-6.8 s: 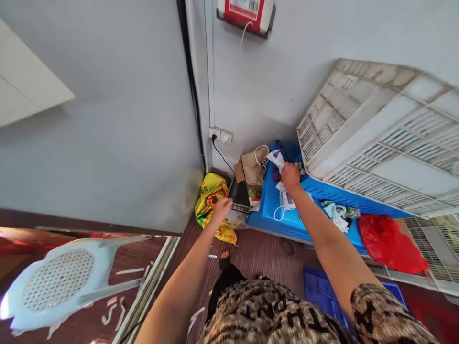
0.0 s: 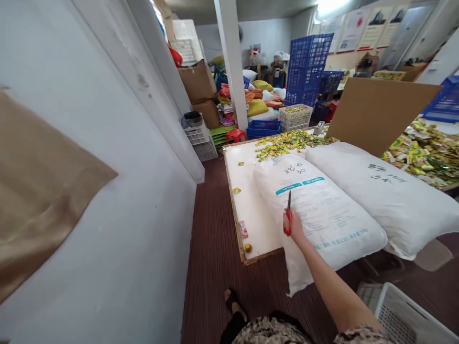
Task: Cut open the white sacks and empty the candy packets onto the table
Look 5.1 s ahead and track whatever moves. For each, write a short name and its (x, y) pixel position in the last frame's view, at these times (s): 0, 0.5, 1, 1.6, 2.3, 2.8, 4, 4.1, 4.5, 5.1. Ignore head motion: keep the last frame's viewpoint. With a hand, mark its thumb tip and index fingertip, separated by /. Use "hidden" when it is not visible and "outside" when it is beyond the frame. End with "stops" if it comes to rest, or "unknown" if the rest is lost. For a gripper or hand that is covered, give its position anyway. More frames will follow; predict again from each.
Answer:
red-handled scissors: (288, 212) (270, 217) (239, 173) (244, 165) (242, 158) (243, 155) (239, 154) (240, 155) (243, 159) (242, 160)
right hand: (284, 214)/(284, 211) (261, 211)/(268, 214) (238, 169)/(238, 174) (247, 160)/(245, 165) (244, 155)/(243, 160) (247, 153)/(245, 157) (243, 151)/(240, 156) (245, 152)/(242, 157) (246, 158)/(243, 161) (246, 159)/(243, 161)

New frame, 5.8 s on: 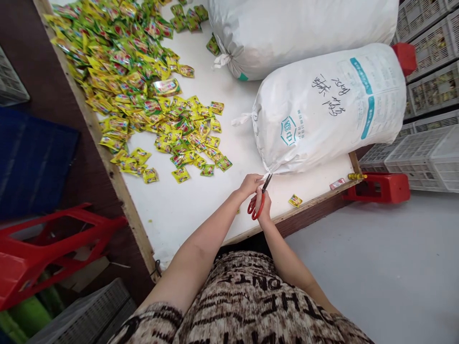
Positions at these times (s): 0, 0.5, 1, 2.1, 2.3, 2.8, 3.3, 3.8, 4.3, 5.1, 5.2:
red-handled scissors: (260, 196) (266, 190) (269, 197) (279, 190) (284, 186) (284, 186) (280, 185) (285, 187) (288, 193) (284, 201) (281, 199)
left hand: (264, 182)/(266, 184) (272, 181)/(271, 177) (276, 178)/(270, 183) (270, 180)/(271, 182) (272, 180)/(271, 183) (272, 180)/(272, 182) (272, 179)/(273, 179) (279, 176)/(276, 176) (279, 176)/(278, 182) (286, 186)/(277, 187) (278, 181)/(275, 184)
right hand: (259, 187)/(257, 194) (265, 187)/(264, 189) (266, 194)/(265, 196) (276, 188)/(273, 185) (283, 185)/(277, 179) (285, 186)/(280, 178) (280, 184)/(276, 177) (277, 189)/(279, 189) (279, 194)/(279, 195) (274, 196)/(276, 201) (274, 196)/(276, 199)

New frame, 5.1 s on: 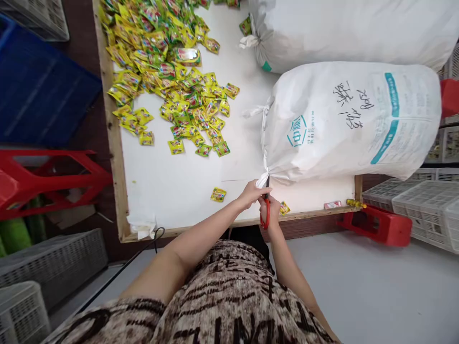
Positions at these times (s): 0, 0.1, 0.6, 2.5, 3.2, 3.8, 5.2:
red-handled scissors: (267, 203) (265, 200) (264, 194) hidden (249, 129) hidden (246, 122)
white sack with teal print: (350, 122) (350, 122) (350, 122) (350, 122) (338, 121) (333, 121) (333, 118)
white tie string: hidden hidden hidden (260, 139) (265, 115) stops
left hand: (273, 188)/(264, 186) (267, 181)/(264, 183) (260, 175)/(259, 179) (251, 140)/(255, 136) (249, 103)/(254, 104) (249, 105)/(253, 106) (253, 105)/(258, 104)
right hand: (258, 194)/(259, 200) (259, 195)/(260, 199) (258, 190)/(256, 191) unknown

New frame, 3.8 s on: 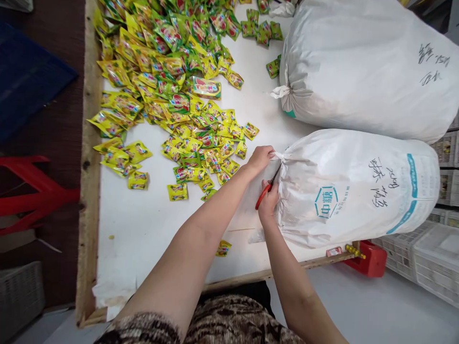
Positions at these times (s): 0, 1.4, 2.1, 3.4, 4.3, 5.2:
red-handled scissors: hidden (274, 184) (307, 170) (293, 158) (295, 208) (282, 274)
white sack with teal print: (354, 187) (355, 185) (345, 185) (338, 183) stops
white tie string: (282, 161) (282, 161) (282, 161) (282, 161) (276, 170) (241, 189)
left hand: (272, 155)/(275, 156) (276, 156)/(280, 154) (272, 160)/(273, 162) (266, 153)/(266, 154) (272, 175)/(270, 175) (248, 175)/(249, 178)

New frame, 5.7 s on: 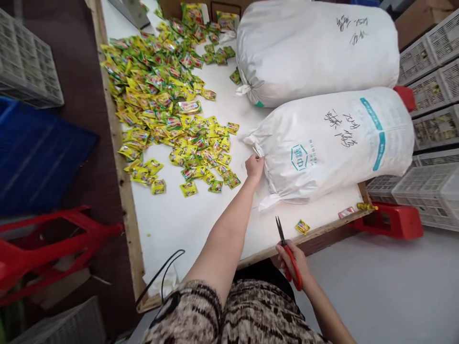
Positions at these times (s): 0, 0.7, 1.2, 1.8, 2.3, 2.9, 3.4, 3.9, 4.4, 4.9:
red-handled scissors: (287, 252) (288, 242) (270, 184) (267, 184) (283, 227) (280, 225) (283, 234) (286, 241) (290, 257) (298, 179)
white tie string: (258, 153) (261, 161) (258, 166) (257, 169) (258, 177) (258, 163) (271, 173) (263, 191) (225, 277) hidden
left hand: (265, 158)/(263, 159) (263, 162)/(261, 161) (255, 167)/(254, 169) (255, 168)/(254, 172) (255, 175)/(253, 183) (254, 160)/(253, 162) (271, 176)/(271, 177) (258, 191)/(258, 191) (224, 233)/(224, 243) (246, 216)/(246, 215)
right hand: (277, 245)/(278, 249) (279, 234)/(279, 236) (262, 176)/(265, 185) (258, 181)/(263, 187) (278, 220)/(275, 224) (276, 220)/(273, 222) (278, 227)/(276, 228) (281, 234)/(280, 234) (285, 251)/(283, 250) (296, 186)/(299, 178)

